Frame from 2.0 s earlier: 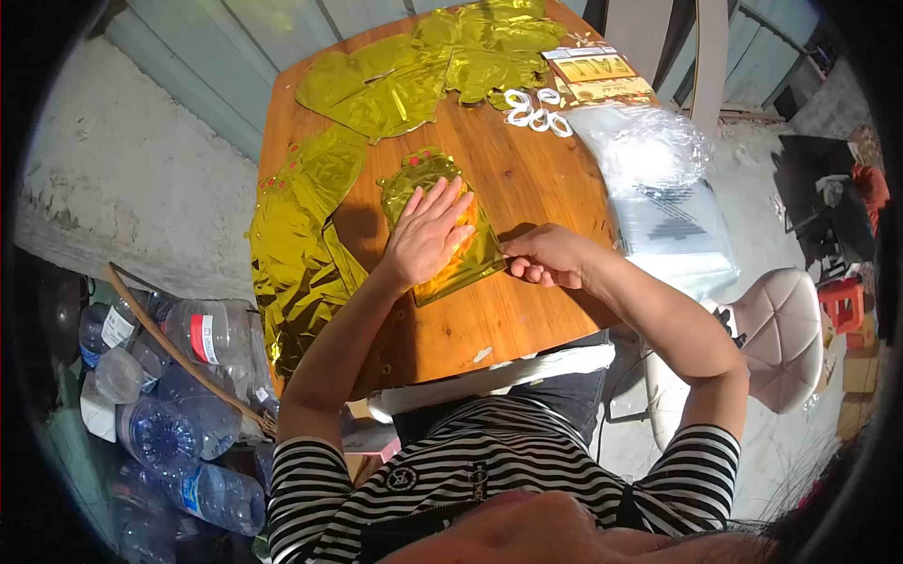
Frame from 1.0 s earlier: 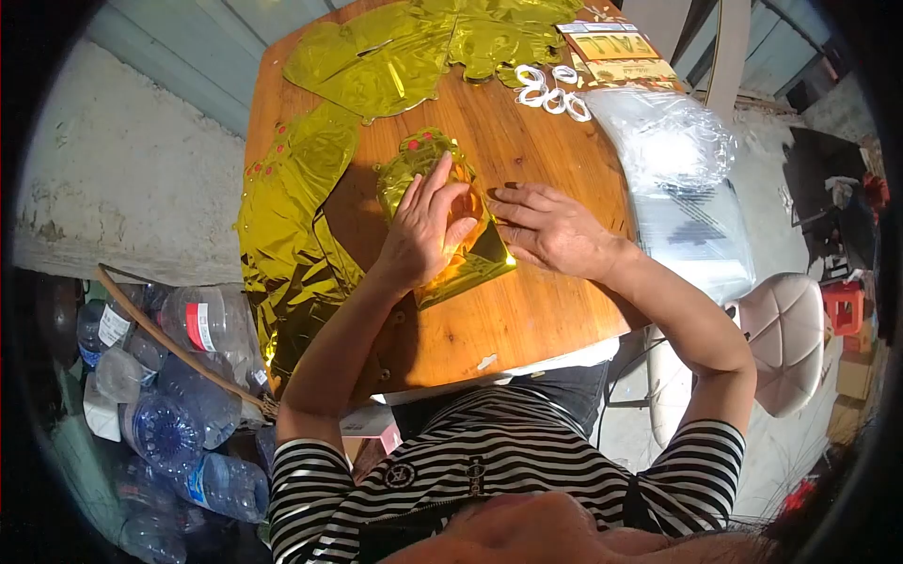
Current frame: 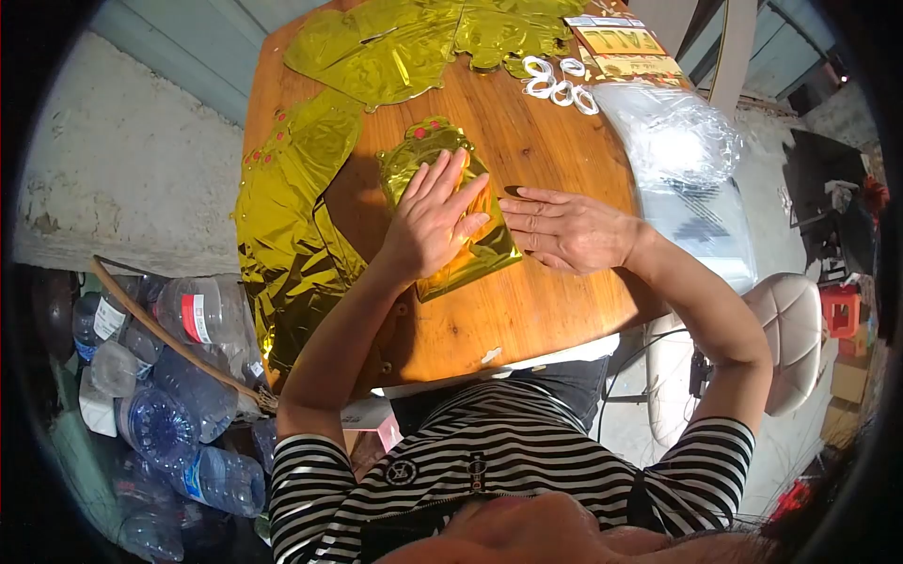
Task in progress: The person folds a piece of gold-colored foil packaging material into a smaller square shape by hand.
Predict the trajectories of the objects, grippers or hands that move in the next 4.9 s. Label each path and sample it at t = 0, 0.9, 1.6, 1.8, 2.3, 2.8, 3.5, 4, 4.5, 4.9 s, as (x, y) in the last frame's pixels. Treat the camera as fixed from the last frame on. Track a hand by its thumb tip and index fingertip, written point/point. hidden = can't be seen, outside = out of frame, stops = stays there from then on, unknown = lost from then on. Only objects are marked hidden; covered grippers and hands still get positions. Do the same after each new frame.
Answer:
left hand: (480, 216)/(481, 175) (480, 216)/(483, 171) (478, 200)/(496, 189) (478, 201)/(493, 192) (471, 208)/(484, 200) (496, 193)/(481, 181) (484, 193)/(480, 186) (459, 155)/(462, 135) (468, 215)/(482, 173) (463, 215)/(482, 176)
right hand: (538, 253)/(507, 232) (524, 285)/(506, 252) (526, 286)/(508, 257) (525, 286)/(507, 258) (525, 285)/(507, 257) (524, 285)/(507, 259) (524, 285)/(506, 259) (523, 286)/(503, 259) (523, 284)/(501, 258) (485, 273)/(450, 223)

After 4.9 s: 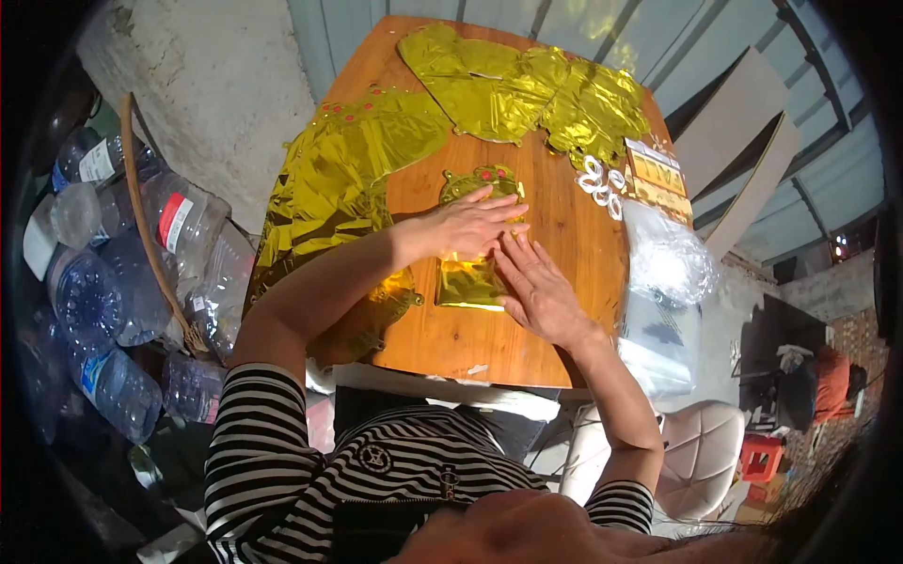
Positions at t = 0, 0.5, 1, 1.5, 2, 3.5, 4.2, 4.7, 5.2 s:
left hand: (496, 250)/(524, 227) (492, 195)/(503, 162) (439, 292)/(434, 285) (426, 254)/(428, 245) (449, 292)/(456, 259) (463, 349)/(476, 285) (460, 345)/(485, 294) (480, 295)/(498, 253) (479, 293)/(502, 254)

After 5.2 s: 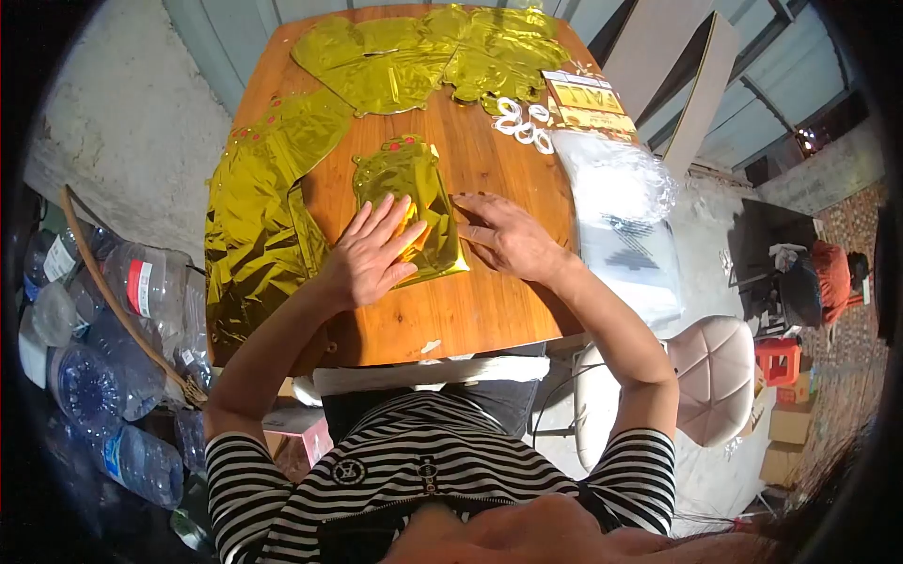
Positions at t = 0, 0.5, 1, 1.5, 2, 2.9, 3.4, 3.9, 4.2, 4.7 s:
left hand: (409, 268)/(420, 222) (409, 270)/(420, 225) (405, 265)/(417, 222) (429, 240)/(440, 206) (430, 243)/(437, 209) (430, 249)/(438, 214) (432, 247)/(437, 213) (432, 248)/(430, 217) stops
right hand: (474, 245)/(460, 228) (468, 241)/(454, 230) (467, 245)/(456, 232) (468, 245)/(459, 232) (475, 239)/(454, 221) (476, 257)/(466, 233) (454, 260)/(445, 236) (450, 187)/(437, 177) (420, 234)/(419, 186) (446, 203)/(447, 168)

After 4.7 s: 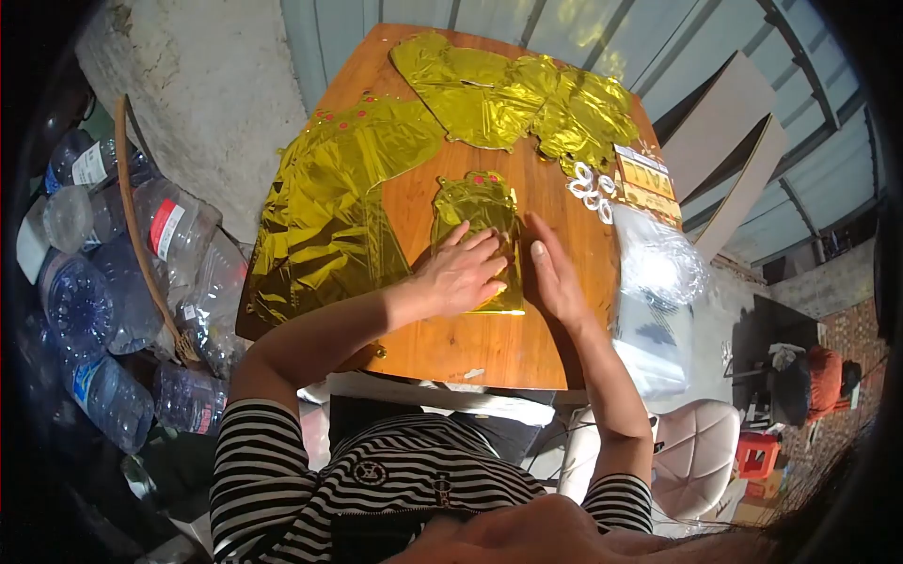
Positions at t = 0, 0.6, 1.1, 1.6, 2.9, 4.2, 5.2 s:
folded gold foil balloon: (476, 244) (476, 245) (483, 284) (483, 303) (474, 296) (482, 301) (483, 301)
left hand: (497, 287)/(500, 260) (495, 285)/(510, 256) (495, 330)/(517, 300) (501, 350)/(506, 323) (448, 318)/(457, 294) (459, 307)/(464, 298) (479, 271)/(460, 260)
right hand: (529, 248)/(531, 216) (514, 327)/(516, 320) (509, 366)/(515, 364) (486, 362)/(514, 289) (482, 359)/(498, 286) (486, 359)/(499, 290) (486, 359)/(496, 295)

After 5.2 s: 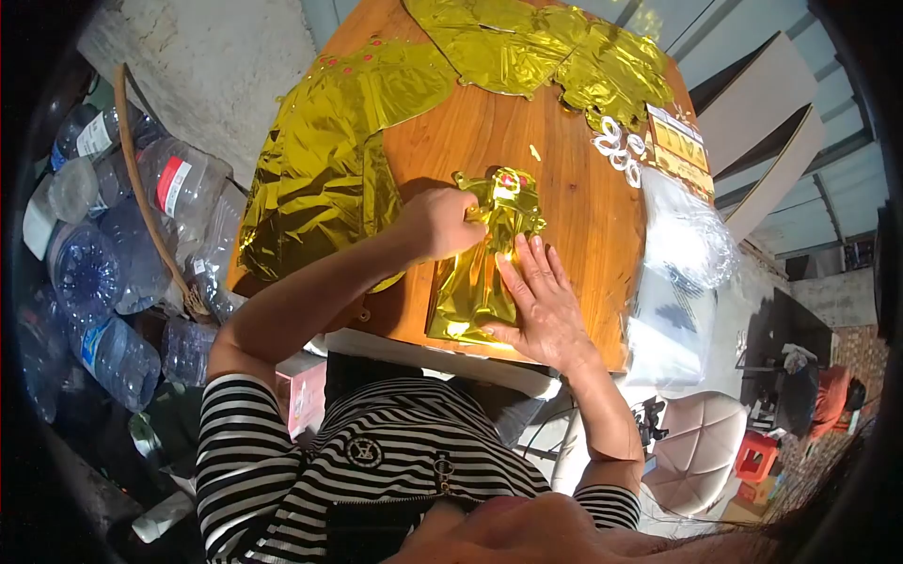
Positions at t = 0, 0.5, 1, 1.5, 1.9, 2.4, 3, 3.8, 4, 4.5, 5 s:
left hand: (484, 227)/(464, 213) (481, 225)/(475, 214) (461, 234)/(455, 181) (462, 242)/(456, 185) (446, 242)/(461, 192) (441, 241)/(461, 197) (447, 350)/(446, 284) (461, 320)/(471, 247) stops

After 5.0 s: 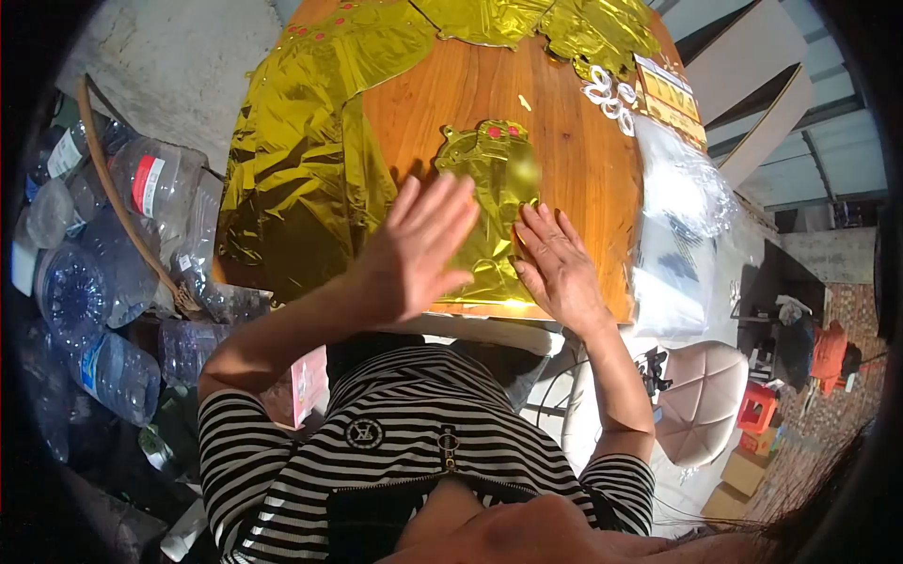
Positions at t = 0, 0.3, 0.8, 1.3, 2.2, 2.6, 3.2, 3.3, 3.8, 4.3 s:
folded gold foil balloon: (483, 214) (482, 214) (485, 214) (488, 214) (502, 202) (548, 190) (507, 294) stops
left hand: (461, 285)/(473, 204) (470, 331)/(484, 261) (462, 319)/(479, 257) (448, 291)/(482, 257) (456, 297)/(443, 204) (480, 200)/(469, 196) (519, 263)/(552, 234) (530, 270)/(562, 243) unknown
right hand: (520, 265)/(522, 224) (519, 264)/(519, 224) (553, 212)/(555, 202) (524, 209)/(534, 209) (538, 203)/(538, 201) (591, 220)/(583, 204) (562, 309)/(544, 294) (561, 309)/(543, 294) (566, 326)/(553, 310) (559, 325)/(548, 313)

